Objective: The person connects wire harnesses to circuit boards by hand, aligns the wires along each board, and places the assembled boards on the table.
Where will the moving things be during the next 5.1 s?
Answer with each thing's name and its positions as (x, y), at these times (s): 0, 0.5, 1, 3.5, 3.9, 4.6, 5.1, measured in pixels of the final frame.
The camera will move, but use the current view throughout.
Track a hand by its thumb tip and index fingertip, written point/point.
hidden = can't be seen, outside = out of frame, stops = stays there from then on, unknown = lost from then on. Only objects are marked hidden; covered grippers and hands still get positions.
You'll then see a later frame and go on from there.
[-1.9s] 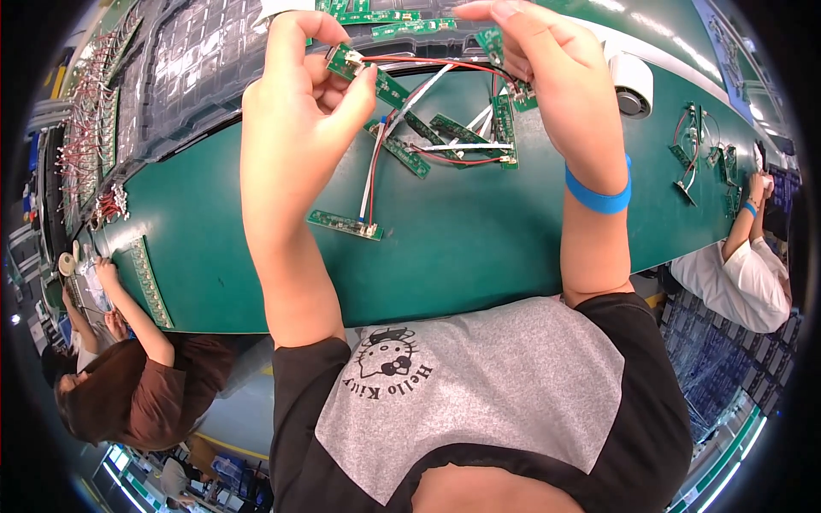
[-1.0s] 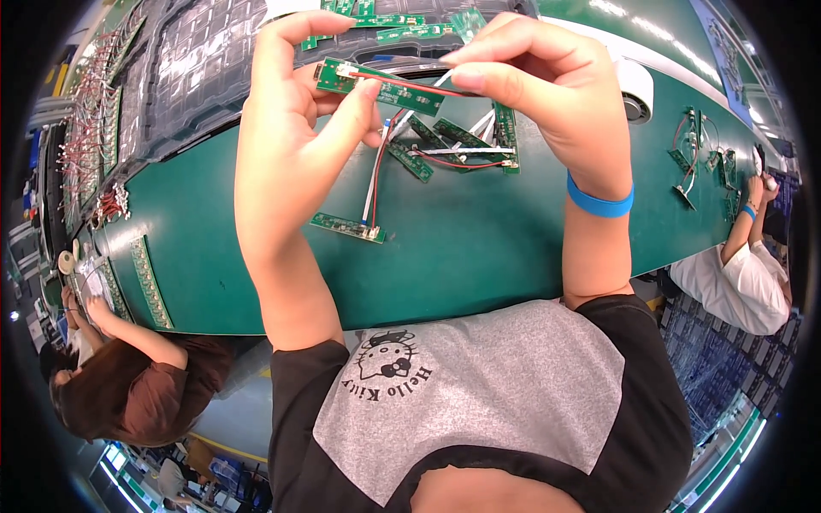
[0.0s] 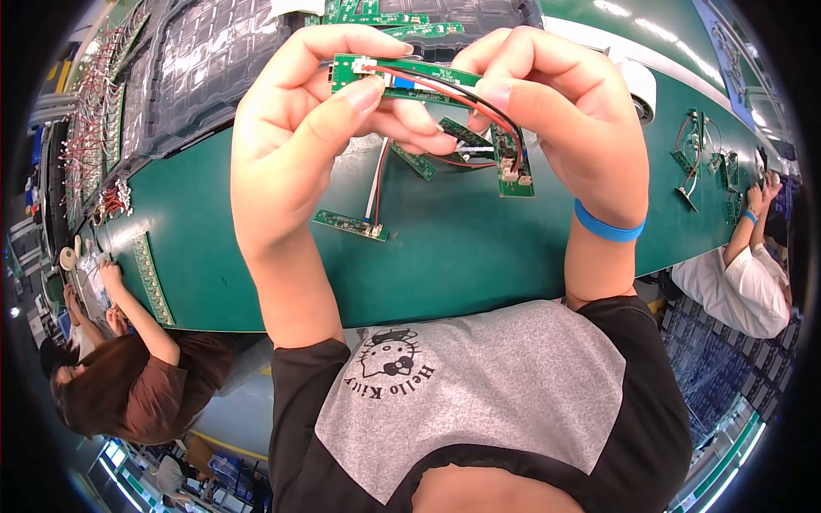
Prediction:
long green circuit board: (404, 80) (406, 77) (406, 77) (402, 78) (400, 78) (402, 86) (687, 151)
small circuit board with wire harness: (513, 160) (511, 158) (509, 156) (504, 154) (503, 155) (483, 182) (679, 207)
left hand: (361, 88)/(391, 39) (365, 85)/(393, 39) (367, 85)/(395, 39) (365, 86)/(394, 40) (364, 86)/(391, 44) (415, 92)/(389, 44) (335, 49)/(341, 36)
right hand: (494, 89)/(492, 112) (495, 82)/(493, 106) (493, 81)/(487, 102) (488, 76)/(488, 96) (485, 76)/(484, 96) (462, 116)/(468, 122) (710, 172)/(709, 170)

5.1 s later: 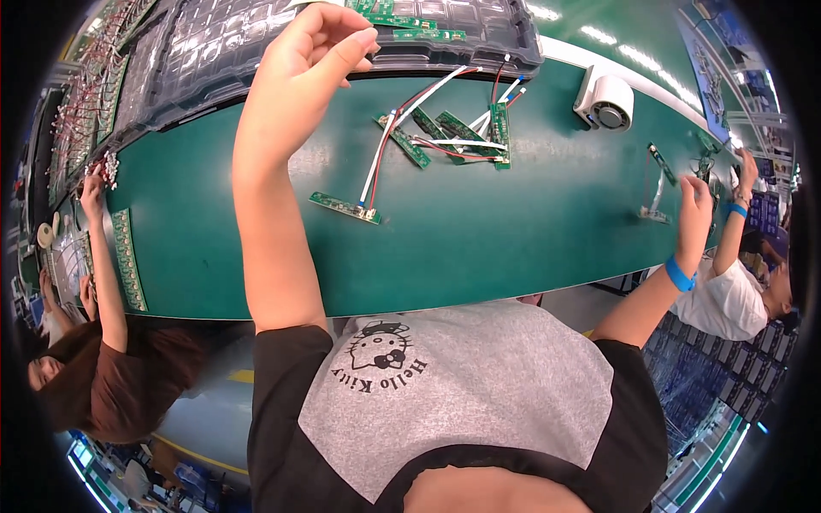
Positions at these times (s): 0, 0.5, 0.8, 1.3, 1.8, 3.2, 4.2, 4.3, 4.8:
long green circuit board: (662, 163) (665, 215) stops
small circuit board with wire harness: (654, 214) (677, 197) stops
long green circuit board: hidden hidden (417, 32) (391, 53) (431, 30) (429, 62) (391, 49) (380, 51) (388, 50)
small circuit board with wire harness: (500, 135) (500, 135) (505, 136) (505, 111) (494, 85) (509, 120) (474, 111) (454, 84) (484, 90)
left hand: (370, 34)/(373, 26) (394, 14)/(386, 3) (405, 29)/(394, 18) (398, 34)/(378, 35) (425, 56)/(429, 16) (428, 72)/(444, 28) (376, 23)/(404, 11) (369, 25)/(395, 7) (385, 30)/outside
right hand: (683, 178)/(682, 178) (497, 88)/(505, 94) (503, 76)/(505, 79) (482, 16)/(457, 14) (470, 37)/(457, 35) (463, 41)/(463, 58) (493, 106)/(518, 127) (477, 92)/(497, 108) (497, 44)/(482, 42)

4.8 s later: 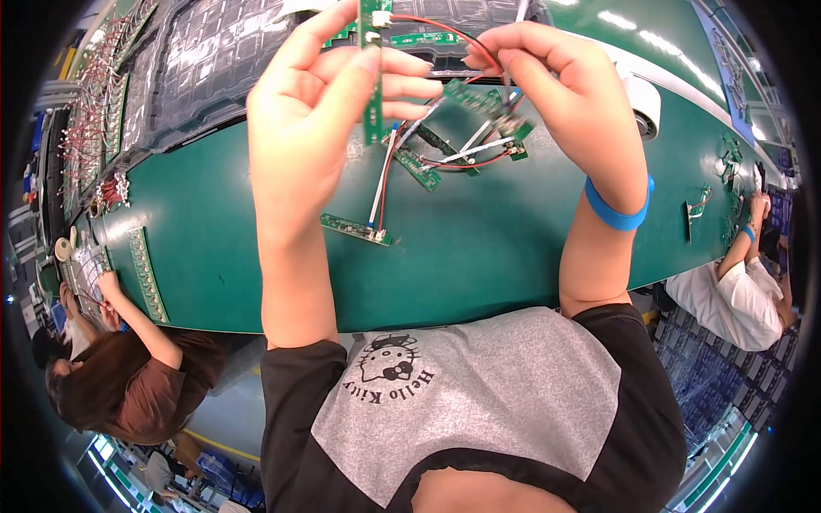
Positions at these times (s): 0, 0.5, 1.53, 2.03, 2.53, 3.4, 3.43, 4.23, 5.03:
long green circuit board: (372, 71) (392, 97) (403, 66) (405, 66) (405, 67) (416, 86) (444, 89) (703, 184) (703, 184)
small circuit board with wire harness: (489, 109) (505, 73) (508, 141) (506, 140) (504, 136) (518, 163) (537, 167) (701, 216) (701, 216)
long green circuit board: hidden hidden hidden hidden hidden hidden hidden outside (357, 5)
left hand: (364, 49)/(375, 5) (396, 87)/(389, 67) (352, 65)/(386, 32) unknown
right hand: (503, 52)/(487, 47) (532, 2)/(514, 2) (481, 62)/(470, 77) (530, 107)/(510, 108) (488, 55)/(486, 69) (498, 96)/(499, 105) (514, 101)/(514, 108) (585, 121)/(581, 121) (409, 38)/(407, 49)

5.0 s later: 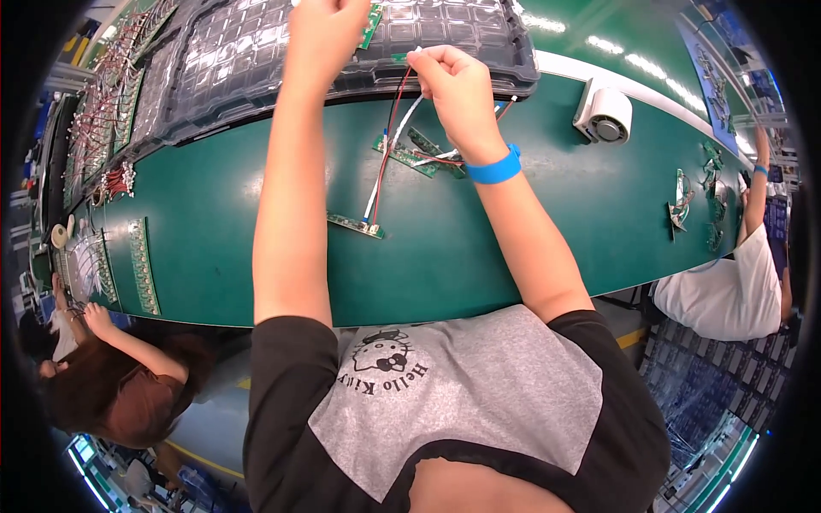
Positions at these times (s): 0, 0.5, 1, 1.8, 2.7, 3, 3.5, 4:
long green circuit board: (369, 26) (394, 53) (415, 76) (433, 74) (427, 77) (424, 70) (415, 64) (366, 62)
small circuit board with wire harness: (405, 155) (437, 120) (484, 124) (475, 124) (497, 139) (487, 141) (451, 125) (423, 132)
small circuit board with wire harness: (354, 226) (356, 215) (363, 210) stops
left hand: (362, 1)/(354, 18) (387, 79)/(392, 28) (402, 100)/(422, 54) (428, 110)/(440, 60) (408, 106)/(432, 60) (410, 92)/(430, 56) (408, 80)/(412, 62) (363, 67)/(364, 39)
right hand: (412, 56)/(409, 66) (440, 60)/(416, 69) (448, 82)/(438, 94) (454, 72)/(456, 97) (454, 80)/(447, 102) (449, 79)/(434, 99) (441, 74)/(418, 84) (435, 92)/(416, 90)

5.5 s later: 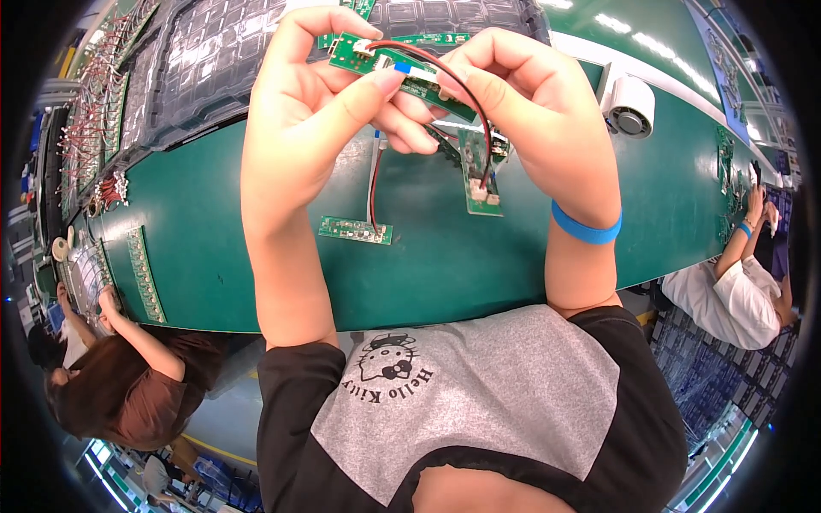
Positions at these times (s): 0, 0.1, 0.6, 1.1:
left hand: (380, 75)/(371, 27) (378, 75)/(369, 29) (342, 67)/(363, 40) (345, 70)/(365, 39)

